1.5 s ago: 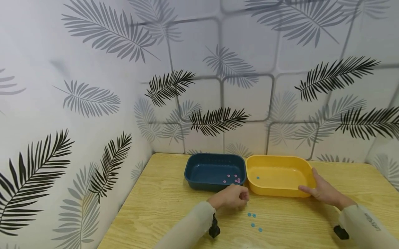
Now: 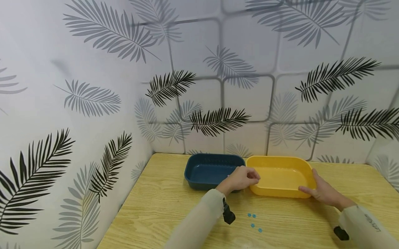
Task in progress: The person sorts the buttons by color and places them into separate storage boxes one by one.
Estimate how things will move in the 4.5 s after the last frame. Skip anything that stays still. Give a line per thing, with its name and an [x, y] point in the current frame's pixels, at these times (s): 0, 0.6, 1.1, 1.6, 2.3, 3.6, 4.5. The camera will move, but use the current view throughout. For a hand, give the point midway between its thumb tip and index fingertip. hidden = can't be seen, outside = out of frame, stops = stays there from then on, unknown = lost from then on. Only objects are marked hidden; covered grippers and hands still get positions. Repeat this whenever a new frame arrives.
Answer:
small blue button: hidden hidden [262, 177] [262, 177] [262, 174] [267, 183] [267, 183]
left hand: [256, 176] [257, 174] [260, 174] [260, 173] [260, 171] [262, 169] [255, 197]

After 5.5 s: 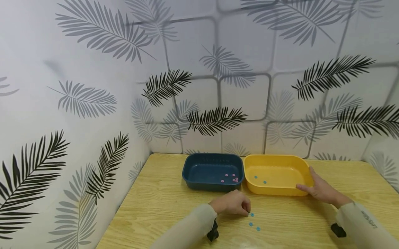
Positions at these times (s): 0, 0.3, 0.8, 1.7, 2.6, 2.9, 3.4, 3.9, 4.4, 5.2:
left hand: [245, 207] [245, 207] [243, 205] [247, 194] [252, 180] [252, 176] [253, 173] [254, 171] stops

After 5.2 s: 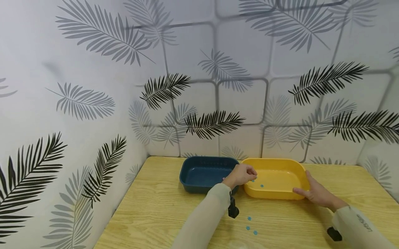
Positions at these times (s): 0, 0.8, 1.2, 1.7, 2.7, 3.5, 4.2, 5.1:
left hand: [253, 173] [252, 176] [252, 193] [248, 209] [247, 211] [247, 211] [253, 201] [257, 181]

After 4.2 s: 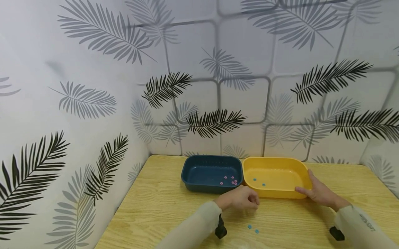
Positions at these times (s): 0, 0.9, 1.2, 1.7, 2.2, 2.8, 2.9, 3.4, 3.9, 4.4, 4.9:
left hand: [254, 200] [259, 180] [258, 175] [257, 170] [258, 169] [257, 167] [257, 167] [257, 165] [256, 164] [256, 173] [253, 197]

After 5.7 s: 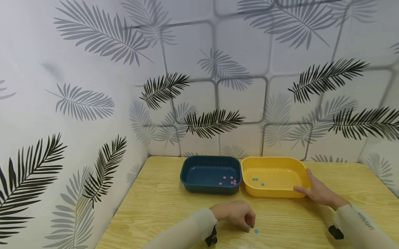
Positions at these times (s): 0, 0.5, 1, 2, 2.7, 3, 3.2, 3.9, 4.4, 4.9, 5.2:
left hand: [247, 220] [246, 219] [245, 219] [248, 215] [252, 206] [255, 198] [256, 194] [259, 184] [261, 179] [264, 176] [263, 173]

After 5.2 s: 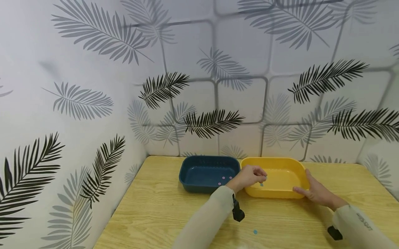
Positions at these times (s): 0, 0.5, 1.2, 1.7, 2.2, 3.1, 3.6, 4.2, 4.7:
left hand: [262, 174] [263, 174] [263, 172] [263, 169] [261, 166] [260, 179] [254, 208] [253, 225] [254, 225]

